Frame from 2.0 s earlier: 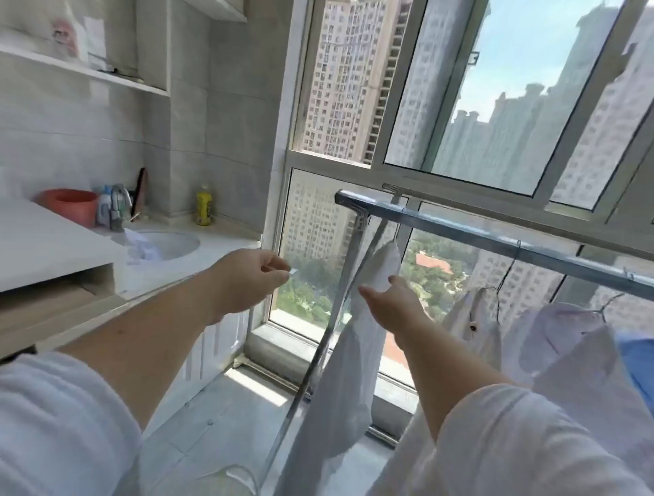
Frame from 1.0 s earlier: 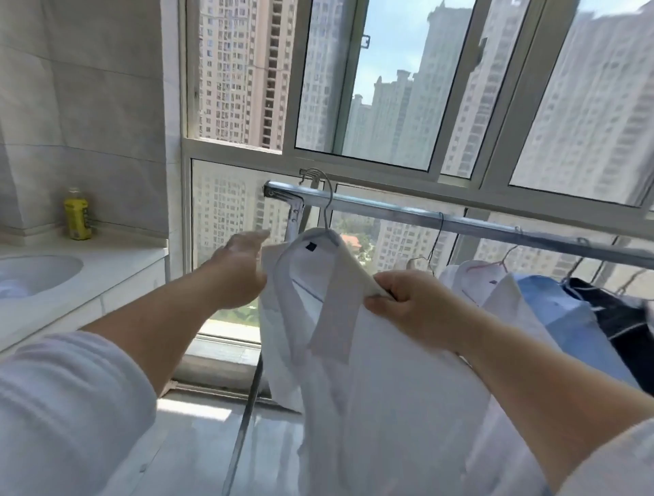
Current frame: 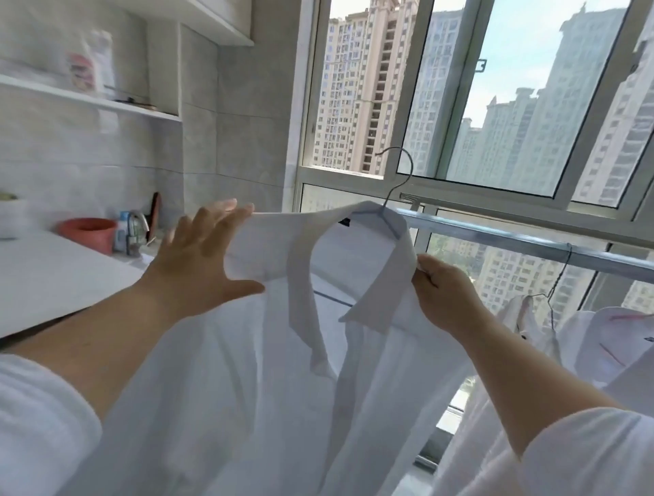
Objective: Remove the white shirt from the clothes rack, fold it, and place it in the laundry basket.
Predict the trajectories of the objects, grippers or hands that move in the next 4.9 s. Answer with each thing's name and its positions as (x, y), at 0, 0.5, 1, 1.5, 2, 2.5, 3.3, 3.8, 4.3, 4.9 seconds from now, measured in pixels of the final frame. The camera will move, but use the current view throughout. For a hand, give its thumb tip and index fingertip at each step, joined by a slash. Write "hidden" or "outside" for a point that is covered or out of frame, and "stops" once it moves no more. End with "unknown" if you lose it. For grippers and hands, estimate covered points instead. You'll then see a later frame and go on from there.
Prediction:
white collared shirt: (286, 373) (308, 371) (302, 374) (284, 378) (296, 374) (302, 367) (306, 347) (306, 370) (321, 378) (368, 375)
gray wire hanger: (353, 256) (336, 270) (330, 265) (329, 279) (315, 283) (332, 271) (316, 259) (346, 295) (436, 304) (517, 289)
left hand: (263, 287)/(249, 209) (191, 221)/(206, 227) (308, 228)/(284, 244) (317, 218)/(290, 239) (317, 225)/(297, 238) (340, 231)/(320, 237) (325, 223)/(317, 234) (360, 254)/(344, 265) (357, 291)/(324, 293) (389, 265)/(365, 273)
right hand: (413, 269)/(401, 279) (402, 268)/(387, 270) (383, 260)/(379, 236) (376, 294)/(369, 303) (392, 293)/(386, 298) (416, 319)/(405, 309) (401, 299)/(403, 289) (348, 283)/(349, 270) (456, 279)/(460, 289) (548, 275)/(522, 254)

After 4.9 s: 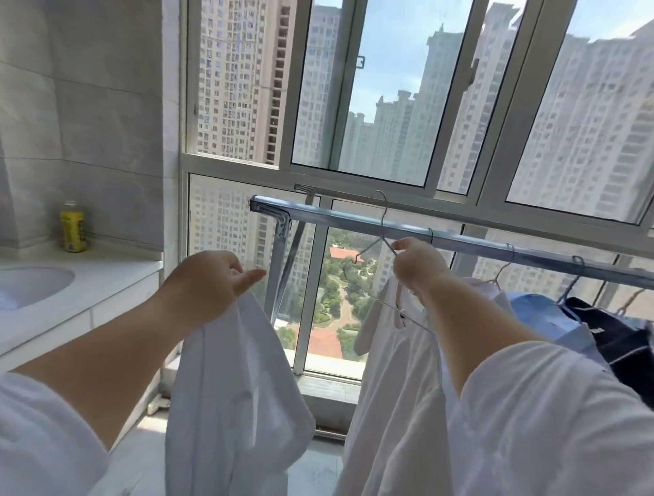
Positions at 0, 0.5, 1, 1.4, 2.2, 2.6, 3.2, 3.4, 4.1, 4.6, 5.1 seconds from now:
white collared shirt: (235, 399) (192, 412) (162, 416) (119, 420) (19, 441) (0, 417) (3, 440) outside outside outside outside
gray wire hanger: (386, 276) (345, 285) (297, 269) stops
left hand: (266, 264)/(242, 276) (236, 260)/(210, 275) (214, 276)/(184, 268) (101, 282)/(69, 306) outside/(17, 326) outside outside outside outside outside outside
right hand: (412, 260)/(393, 241) (349, 271)/(353, 267) (223, 301)/(227, 315) (209, 288)/(195, 296) (139, 229)/(131, 235) (96, 240)/(106, 245) (102, 209)/(125, 224) (71, 233)/(100, 242) (74, 339)/(23, 327) (34, 414)/outside (4, 272)/(5, 243)

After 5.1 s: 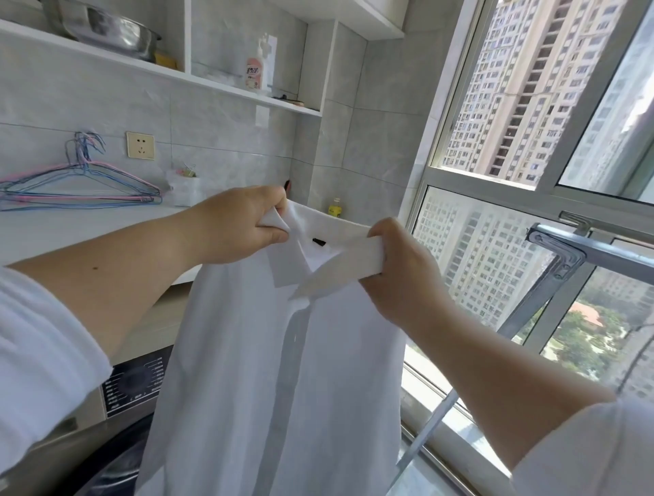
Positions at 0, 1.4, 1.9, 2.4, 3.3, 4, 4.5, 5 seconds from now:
white collared shirt: (286, 373) (320, 353) (284, 341) (241, 313) (207, 305) (119, 339) (109, 319) (108, 282)
left hand: (289, 230)/(276, 220) (371, 229)/(348, 208) (359, 208)/(340, 192) (282, 176)/(279, 155) (228, 156)/(237, 129) (34, 112)/(64, 104) outside outside
right hand: (358, 258)/(364, 237) (353, 209)/(340, 177) (332, 289)/(335, 269) (291, 323)/(281, 284) (256, 318)/(253, 302) (266, 300)/(293, 323) (268, 285)/(280, 290) (243, 233)/(254, 249)

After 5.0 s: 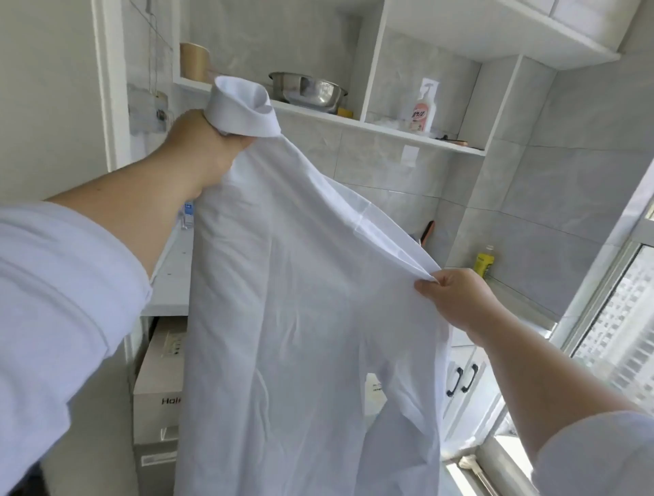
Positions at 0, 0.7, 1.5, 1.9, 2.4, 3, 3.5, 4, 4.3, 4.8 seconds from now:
white collared shirt: (296, 312) (285, 263) (298, 267) (292, 270) (293, 285) (302, 289) (306, 290) (303, 291) (305, 291) (308, 280)
left hand: (268, 120)/(246, 128) (265, 150)/(256, 156) (272, 196)/(259, 194) (268, 203)/(258, 202) (274, 230)/(267, 227) (315, 260)/(316, 254) stops
right hand: (418, 283)/(427, 303) (371, 234)/(365, 233) (355, 248)/(353, 251) (341, 250)/(339, 259) (339, 259)/(339, 265) (348, 272)/(349, 278) (358, 270)/(362, 275) (378, 272)/(383, 277) (382, 290)/(390, 291) (338, 225)/(340, 232)

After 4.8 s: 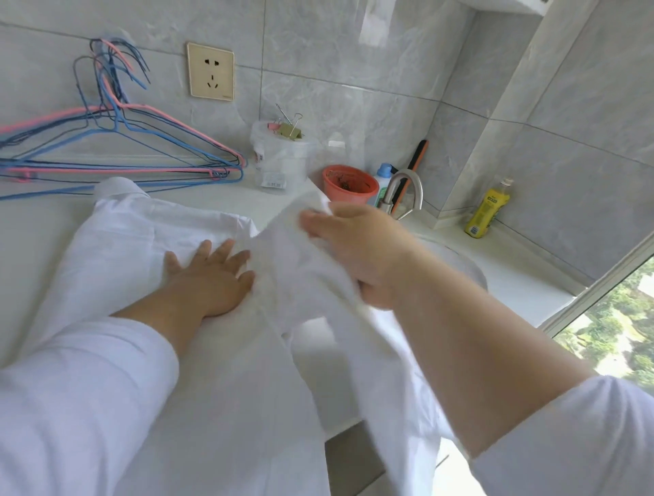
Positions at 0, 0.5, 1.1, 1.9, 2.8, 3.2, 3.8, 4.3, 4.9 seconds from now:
white collared shirt: (230, 358) (169, 346) (165, 439) outside (155, 439) (132, 437) (122, 402) (122, 397) (154, 396)
left hand: (246, 274)/(242, 250) (166, 224)/(184, 244) (149, 309)/(157, 281) (177, 397)/(169, 383) (109, 409)/(99, 411) (92, 409)/(108, 396) (70, 389)/(97, 385) (59, 406)/(93, 385) (53, 393)/(80, 406)
right hand: (296, 222)/(303, 242) (159, 406)/(151, 363) (256, 491)/(262, 442) outside/(290, 463) (185, 314)/(188, 325) (131, 306)/(143, 311) (140, 276)/(147, 286) (139, 203)/(159, 173) (168, 227)/(180, 203)

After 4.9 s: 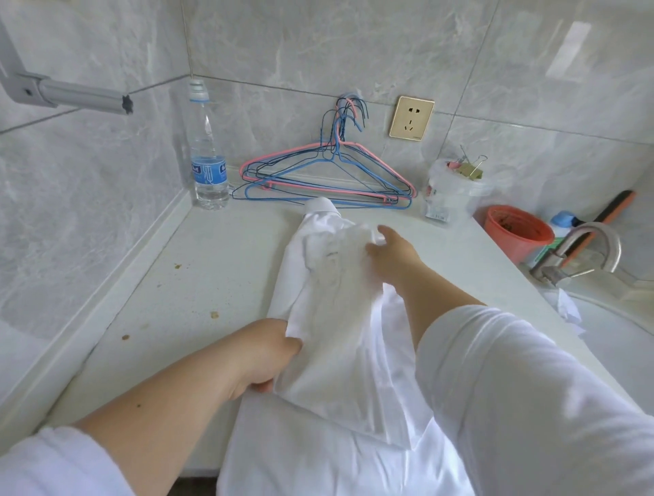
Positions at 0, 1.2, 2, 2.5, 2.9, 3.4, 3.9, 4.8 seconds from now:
white collared shirt: (342, 368) (348, 449) outside outside outside (357, 350) (362, 345) (385, 473)
left hand: (297, 339)/(306, 355) (338, 392)/(339, 345) outside outside (246, 419)/(243, 413) (323, 341)/(309, 290) (332, 423)/(318, 345) (257, 456)/(231, 477)
right hand: (370, 241)/(377, 224) (335, 431)/(351, 362) outside outside (578, 477)/(567, 393) (427, 333)/(436, 295) (392, 422)/(380, 353) (506, 451)/(515, 479)

